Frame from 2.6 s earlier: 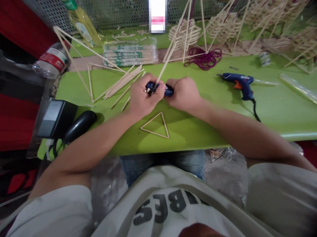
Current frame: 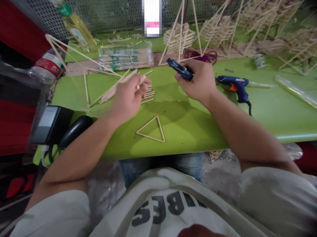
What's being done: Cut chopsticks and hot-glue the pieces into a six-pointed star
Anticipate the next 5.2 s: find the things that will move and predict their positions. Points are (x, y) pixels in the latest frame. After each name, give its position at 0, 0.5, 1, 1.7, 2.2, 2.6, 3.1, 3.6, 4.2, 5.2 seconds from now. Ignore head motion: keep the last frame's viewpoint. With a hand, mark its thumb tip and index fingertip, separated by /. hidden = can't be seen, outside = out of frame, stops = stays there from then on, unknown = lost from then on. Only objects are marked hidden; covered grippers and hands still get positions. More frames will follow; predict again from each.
blue pipe cutter: (180, 70) (180, 72) (179, 76) (178, 81) (177, 81) (177, 81) (175, 82) (176, 82) (176, 81) (164, 92)
long wooden chopstick: (122, 98) (122, 98) (122, 98) (122, 98) (122, 98) (122, 98) (122, 98) (132, 90) (98, 40) (156, 72)
bunch of short cut chopstick pieces: (141, 83) (146, 63) (146, 61) (142, 98) (145, 99) (144, 95) (146, 94) (142, 95) (142, 95) (152, 101)
left hand: (147, 86)/(148, 87) (161, 68)/(144, 70) (148, 68)/(150, 78) (151, 97)/(154, 102) (154, 97)/(158, 99) (152, 95)/(155, 95) (138, 96)/(147, 88) (134, 91)/(125, 96) (129, 79)/(133, 86) (163, 102)/(165, 107)

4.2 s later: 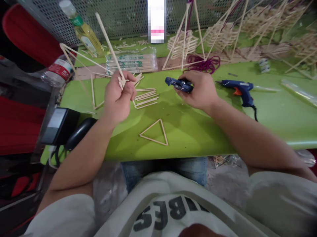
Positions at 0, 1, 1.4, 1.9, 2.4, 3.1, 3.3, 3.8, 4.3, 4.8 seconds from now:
blue pipe cutter: (179, 84) (168, 94) (165, 98) (165, 99) (165, 98) (172, 91) (162, 98) (158, 97) (161, 94) (179, 80)
long wooden chopstick: (111, 49) (162, 76) (164, 81) (165, 82) (166, 79) (174, 78) (165, 78) (163, 72) hidden hidden
bunch of short cut chopstick pieces: (146, 97) (155, 103) (155, 104) (156, 104) (155, 103) (144, 100) (147, 103) (148, 102) (142, 98) (152, 107)
left hand: (134, 83)/(137, 89) (167, 105)/(168, 110) (168, 110)/(167, 112) (166, 109)/(168, 111) (166, 107)/(168, 110) (156, 104)/(158, 93) (164, 111)/(159, 91) (161, 94)/(157, 96) (159, 97)/(154, 88) (159, 109)/(161, 94)
right hand: (177, 91)/(175, 84) (171, 100)/(169, 89) (168, 101)/(170, 92) (169, 101)/(170, 93) (169, 101)/(171, 93) (172, 97)/(171, 90) (166, 102)/(166, 95) (164, 97)/(166, 94) (168, 99)/(167, 92) (175, 87)/(177, 84)

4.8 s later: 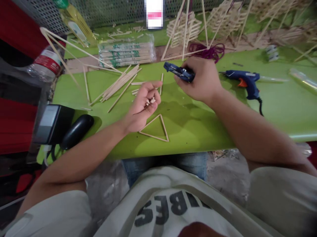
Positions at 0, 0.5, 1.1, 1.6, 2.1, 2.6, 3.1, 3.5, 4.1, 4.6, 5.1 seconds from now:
blue pipe cutter: (180, 72) (166, 92) (163, 99) (170, 101) (162, 77) (173, 76) (176, 77) (173, 79) (171, 82) (178, 83) (197, 68)
bunch of short cut chopstick pieces: (151, 101) (147, 95) (138, 92) (138, 91) (146, 92) (146, 96) (147, 96) (148, 97) (149, 98) (150, 100) (140, 92)
short chopstick piece: hidden hidden hidden hidden hidden hidden hidden (157, 94) (155, 95) (156, 101) (161, 97)
left hand: (159, 104)/(161, 87) (158, 96)/(154, 103) (149, 90)/(151, 93) (147, 86)/(148, 91) (158, 89)/(155, 92) (160, 94)/(157, 94) (162, 95)/(162, 96) (165, 94)/(162, 103) (160, 98)/(161, 104) (168, 100)/(162, 107) (153, 85)/(156, 94)
right hand: (175, 80)/(177, 76) (169, 93)/(162, 86) (166, 90)/(161, 92) (169, 101)/(168, 94) (154, 89)/(155, 84) (160, 85)/(164, 81) (162, 87)/(167, 82) (158, 93)/(164, 82) (152, 96)/(163, 84) (149, 96)/(159, 91) (160, 86)/(172, 80)

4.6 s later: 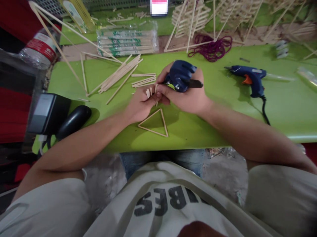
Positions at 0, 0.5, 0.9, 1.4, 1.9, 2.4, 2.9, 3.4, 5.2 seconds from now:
blue pipe cutter: (181, 76) (203, 57) (207, 59) (203, 64) (201, 71) (204, 60) (212, 37) (203, 51) (158, 94)
bunch of short cut chopstick pieces: (150, 93) (141, 84) (146, 88) (148, 85) (151, 83) (152, 86) (147, 80) (151, 80) (143, 78)
short chopstick piece: (157, 94) (162, 89) (169, 90) (168, 92) (168, 92) (171, 87) (173, 76) (166, 75) hidden
left hand: (170, 93)/(163, 101) (154, 77)/(157, 87) (162, 86)/(158, 94) (156, 86)/(161, 86) (155, 83)/(160, 86) (151, 96)/(155, 97) (147, 84)/(148, 89) (161, 86)/(160, 79) (131, 81)/(126, 88)
right hand: (150, 89)/(161, 83) (162, 76)/(175, 72) (168, 81)/(179, 74) (165, 83)/(174, 79) (166, 84)/(174, 80) (168, 77)/(179, 72) (175, 55)/(190, 51) (169, 58)/(178, 59) (169, 93)/(160, 88)

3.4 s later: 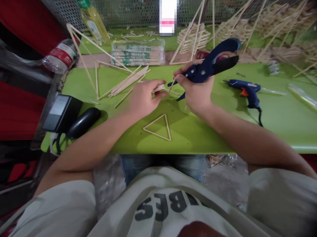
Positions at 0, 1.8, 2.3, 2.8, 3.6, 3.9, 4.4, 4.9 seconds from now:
blue pipe cutter: (206, 68) (164, 100) (190, 92) (208, 93) (198, 99) (191, 76) (194, 72) (204, 72)
small glued stick triangle: (159, 128) (159, 128) (160, 129) (154, 110) (185, 76) stops
bunch of short cut chopstick pieces: (158, 88) (152, 85) stops
three short chopstick pieces: hidden hidden hidden hidden (174, 51) (169, 93) (169, 110) (162, 101)
left hand: (166, 94)/(166, 88) (139, 88)/(134, 94) (150, 120)/(147, 127) (149, 98)/(142, 103) (174, 57)/(172, 62) (173, 96)/(175, 97) (180, 110)/(174, 108) (174, 99)/(167, 99)
right hand: (176, 71)/(183, 71) (173, 100)/(165, 95) (185, 100)/(189, 89) (196, 101)/(201, 94) (189, 101)/(190, 91) (181, 85)/(181, 70) (189, 80)/(186, 64) (179, 80)/(186, 89)

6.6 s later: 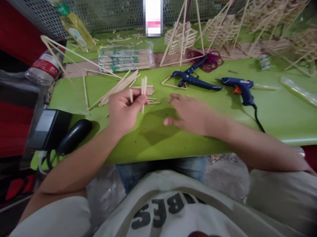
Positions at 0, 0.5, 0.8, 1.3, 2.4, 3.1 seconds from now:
three short chopstick pieces: (143, 93) (142, 92) (158, 110) (162, 110) (165, 116) (163, 117)
left hand: (152, 89)/(146, 98) (151, 92)/(147, 96) (171, 112)/(158, 117) (168, 114)/(163, 110) (153, 120)/(156, 118) (154, 120)/(156, 118)

